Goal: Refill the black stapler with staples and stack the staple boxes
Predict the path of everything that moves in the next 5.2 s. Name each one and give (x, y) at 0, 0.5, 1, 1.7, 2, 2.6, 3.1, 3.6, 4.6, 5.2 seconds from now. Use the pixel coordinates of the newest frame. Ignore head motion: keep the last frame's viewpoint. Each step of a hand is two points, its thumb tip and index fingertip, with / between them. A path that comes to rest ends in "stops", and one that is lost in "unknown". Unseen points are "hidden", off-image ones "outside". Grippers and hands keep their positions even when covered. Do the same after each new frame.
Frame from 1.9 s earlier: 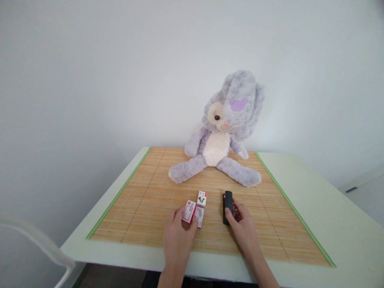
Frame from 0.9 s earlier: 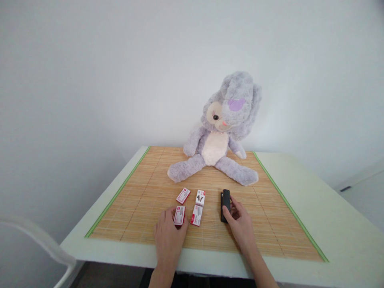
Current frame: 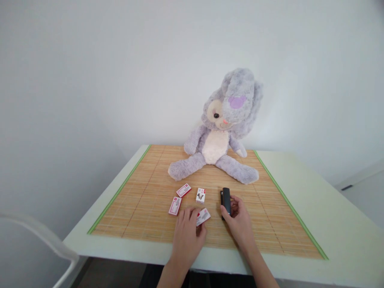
black stapler: (226, 203) (225, 202) (209, 206) (210, 206) (216, 206) stops
white staple box with red corner: (203, 216) (203, 216) (206, 222) (206, 222) (206, 222) (209, 225) (210, 225) (207, 224) (203, 225) (196, 226)
left hand: (201, 224)/(204, 210) (204, 221)/(205, 209) (205, 232)/(205, 212) (205, 230)/(204, 209) (201, 230)/(203, 211) (204, 232)/(209, 221) (197, 231)/(199, 219) (200, 233)/(198, 214) (201, 234)/(198, 214) (197, 234)/(196, 219)
right hand: (223, 205)/(229, 197) (224, 207)/(227, 202) (216, 211)/(209, 206) (226, 199)/(222, 192) (244, 204)/(241, 198) (220, 222)/(219, 231) (219, 233)/(214, 221) (210, 214)/(208, 208) (203, 204)/(202, 206) (198, 219)/(196, 221)

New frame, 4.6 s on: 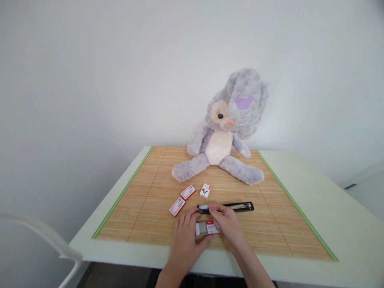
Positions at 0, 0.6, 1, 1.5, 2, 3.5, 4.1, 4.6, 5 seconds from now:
black stapler: (223, 208) (223, 208) (223, 208) (223, 208) (223, 208) (210, 206) (206, 207) (222, 208) (222, 208)
white staple box with red corner: (209, 228) (202, 229) (200, 229) (201, 228) (210, 228) (206, 226) (207, 226) (187, 217) (184, 213)
left hand: (208, 237)/(203, 217) (203, 237)/(202, 222) (198, 236)/(201, 227) (197, 237)/(202, 226) (197, 237)/(202, 226) (208, 234)/(204, 213) (208, 235)/(205, 216) (187, 221)/(184, 214) (186, 216)/(181, 203)
right hand: (209, 206)/(207, 209) (205, 222)/(202, 224) (206, 229)/(202, 232) (208, 228)/(205, 231) (221, 235)/(213, 227) (212, 205)/(215, 203) (207, 211)/(203, 205) (224, 211)/(221, 203) (224, 210)/(221, 203)

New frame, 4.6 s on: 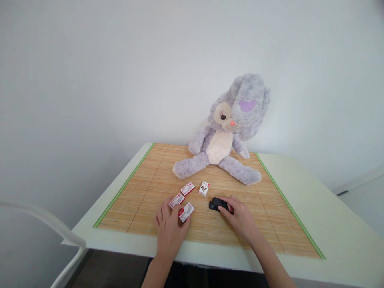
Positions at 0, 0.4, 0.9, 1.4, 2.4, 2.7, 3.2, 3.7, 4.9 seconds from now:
white staple box with red corner: (186, 212) (183, 208) (181, 211) (162, 206) (164, 203) (163, 204) (163, 204) stops
red-bordered staple box: (176, 201) (178, 200) (176, 205) (156, 203) hidden hidden hidden (154, 206) (155, 202)
red-bordered staple box: (187, 189) (187, 189) (187, 189) (187, 189) (167, 187) (162, 189) stops
white staple box with black picture: (204, 189) (204, 189) (204, 189) (204, 189) (204, 189) (204, 189) (204, 189) (205, 188) (167, 192)
left hand: (186, 216)/(184, 209) (185, 211)/(180, 198) (182, 211)/(175, 197) (165, 206)/(155, 196) (168, 198)/(166, 190) (168, 200)/(160, 192) (167, 203)/(160, 193) (204, 198)/(209, 189) (159, 198)/(158, 190)
right hand: (222, 208)/(219, 200) (222, 207)/(219, 200) (222, 207)/(219, 200) (222, 207)/(219, 200) (222, 207)/(220, 200) (223, 207)/(220, 200) (223, 208)/(220, 200) (222, 208)/(219, 200) (227, 210)/(227, 204)

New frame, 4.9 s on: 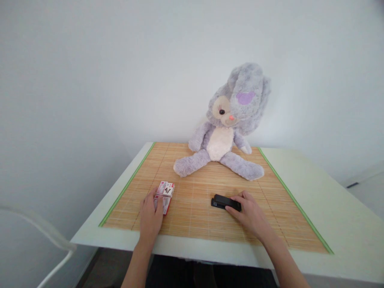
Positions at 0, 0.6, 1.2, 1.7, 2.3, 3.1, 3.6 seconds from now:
black stapler: (226, 203) (186, 201) (173, 201) stops
left hand: (160, 197)/(159, 188) (161, 198)/(160, 190) (161, 201)/(162, 192) (160, 201)/(162, 194) (160, 202)/(163, 196) (160, 203)/(162, 196) (160, 202)/(161, 193)
right hand: (229, 206)/(229, 200) (183, 220)/(186, 202) (171, 219)/(173, 203) stops

